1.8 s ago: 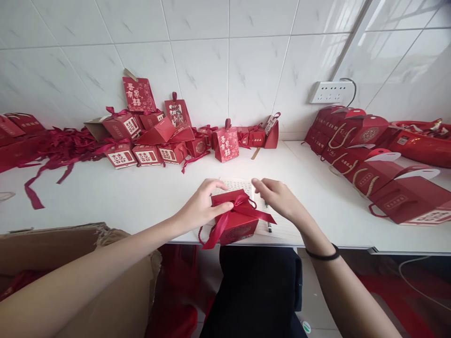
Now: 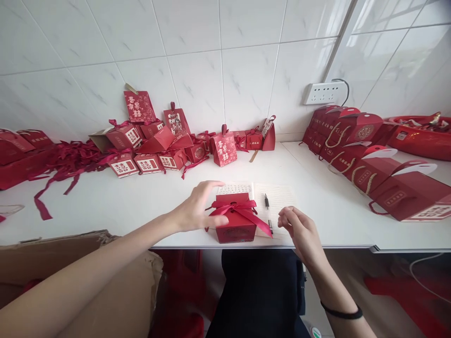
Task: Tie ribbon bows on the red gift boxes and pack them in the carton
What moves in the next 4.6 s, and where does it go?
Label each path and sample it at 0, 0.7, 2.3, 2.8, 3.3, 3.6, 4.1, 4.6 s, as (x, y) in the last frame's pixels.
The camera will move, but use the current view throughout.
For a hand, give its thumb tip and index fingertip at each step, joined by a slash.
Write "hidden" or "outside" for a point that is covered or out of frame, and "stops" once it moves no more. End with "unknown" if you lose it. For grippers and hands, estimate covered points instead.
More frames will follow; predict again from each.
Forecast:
red gift box with bow and red cord handles: (235, 218) (128, 181) outside hidden hidden hidden hidden hidden
black and clear pen: (268, 213) (268, 213) hidden (253, 214) (257, 210) (257, 195) (256, 199) (260, 210)
open lined notebook: (262, 212) (262, 212) (262, 212) (262, 212) (245, 212) (248, 210) (243, 207) (244, 210)
left hand: (229, 217)/(223, 186) (77, 171)/(116, 177) outside unknown
right hand: (284, 206)/(282, 220) (270, 205)/(265, 205) unknown

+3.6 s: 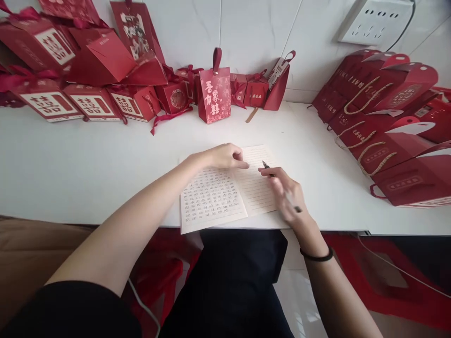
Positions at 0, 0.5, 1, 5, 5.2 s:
black and clear pen: (281, 186) (270, 185) (270, 198) (254, 185) (254, 185)
red gift box with white picture and window: (106, 56) hidden hidden (66, 81) (73, 43)
left hand: (249, 166)/(240, 165) (237, 185)/(246, 177) (239, 192)/(254, 173) (60, 75)/(74, 83) (87, 61)/(53, 43)
right hand: (272, 177)/(260, 174) (246, 186)/(251, 199) (242, 195)/(249, 208) unknown

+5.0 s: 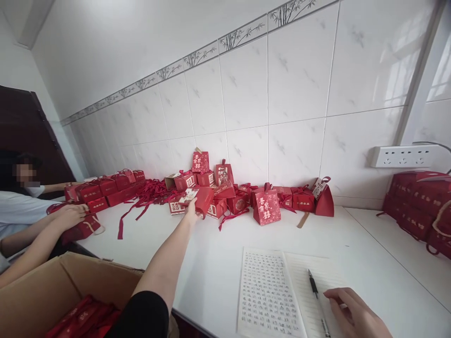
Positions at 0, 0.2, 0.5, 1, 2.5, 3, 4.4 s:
red gift box with white picture and window: (198, 199) (211, 191) (247, 255) (261, 309) (235, 313) (226, 320) (228, 318)
left hand: (197, 196)/(199, 198) (212, 196)/(203, 190) (243, 274)/(236, 237) (250, 288)/(248, 264) (239, 273)/(235, 271) (235, 270)/(228, 268) (225, 276)/(237, 255)

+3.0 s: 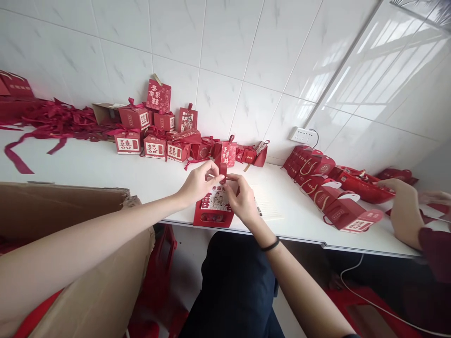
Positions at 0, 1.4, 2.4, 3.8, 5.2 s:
red gift box with white picture and window: (215, 204) (220, 202) (221, 200) (205, 152) (205, 152)
red gift box with bow and gold cord handles: hidden hidden (181, 152) (169, 159) (208, 193)
left hand: (224, 175)/(217, 176) (213, 182)/(224, 168) (216, 181)/(218, 167) (180, 155)/(164, 140) (215, 191)/(206, 178)

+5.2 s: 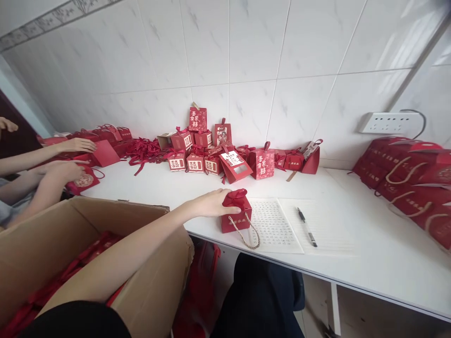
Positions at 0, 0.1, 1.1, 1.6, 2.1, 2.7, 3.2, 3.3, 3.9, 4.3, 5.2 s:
red gift box with bow and gold cord handles: (236, 212) (239, 217) (242, 221) (244, 221) (247, 218) (247, 220) (247, 221) stops
left hand: (243, 211)/(236, 194) (243, 211)/(235, 208) (237, 206)/(234, 205) (238, 206)/(236, 202) (246, 208)/(242, 209) (248, 210)/(243, 211) (250, 211)/(244, 213) (250, 211)/(245, 213) (251, 211)/(249, 213) (249, 210)/(249, 213) (246, 210)/(244, 212)

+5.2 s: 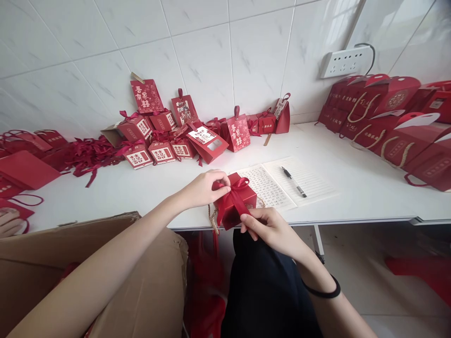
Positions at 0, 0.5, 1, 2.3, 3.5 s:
left hand: (229, 188)/(228, 191) (231, 187)/(231, 190) (231, 188)/(233, 189) (220, 179)/(219, 190) (227, 186)/(225, 185)
right hand: (239, 215)/(243, 236) (257, 198)/(260, 222) (246, 182)/(239, 174) (255, 175)/(252, 176) (237, 208)/(232, 212)

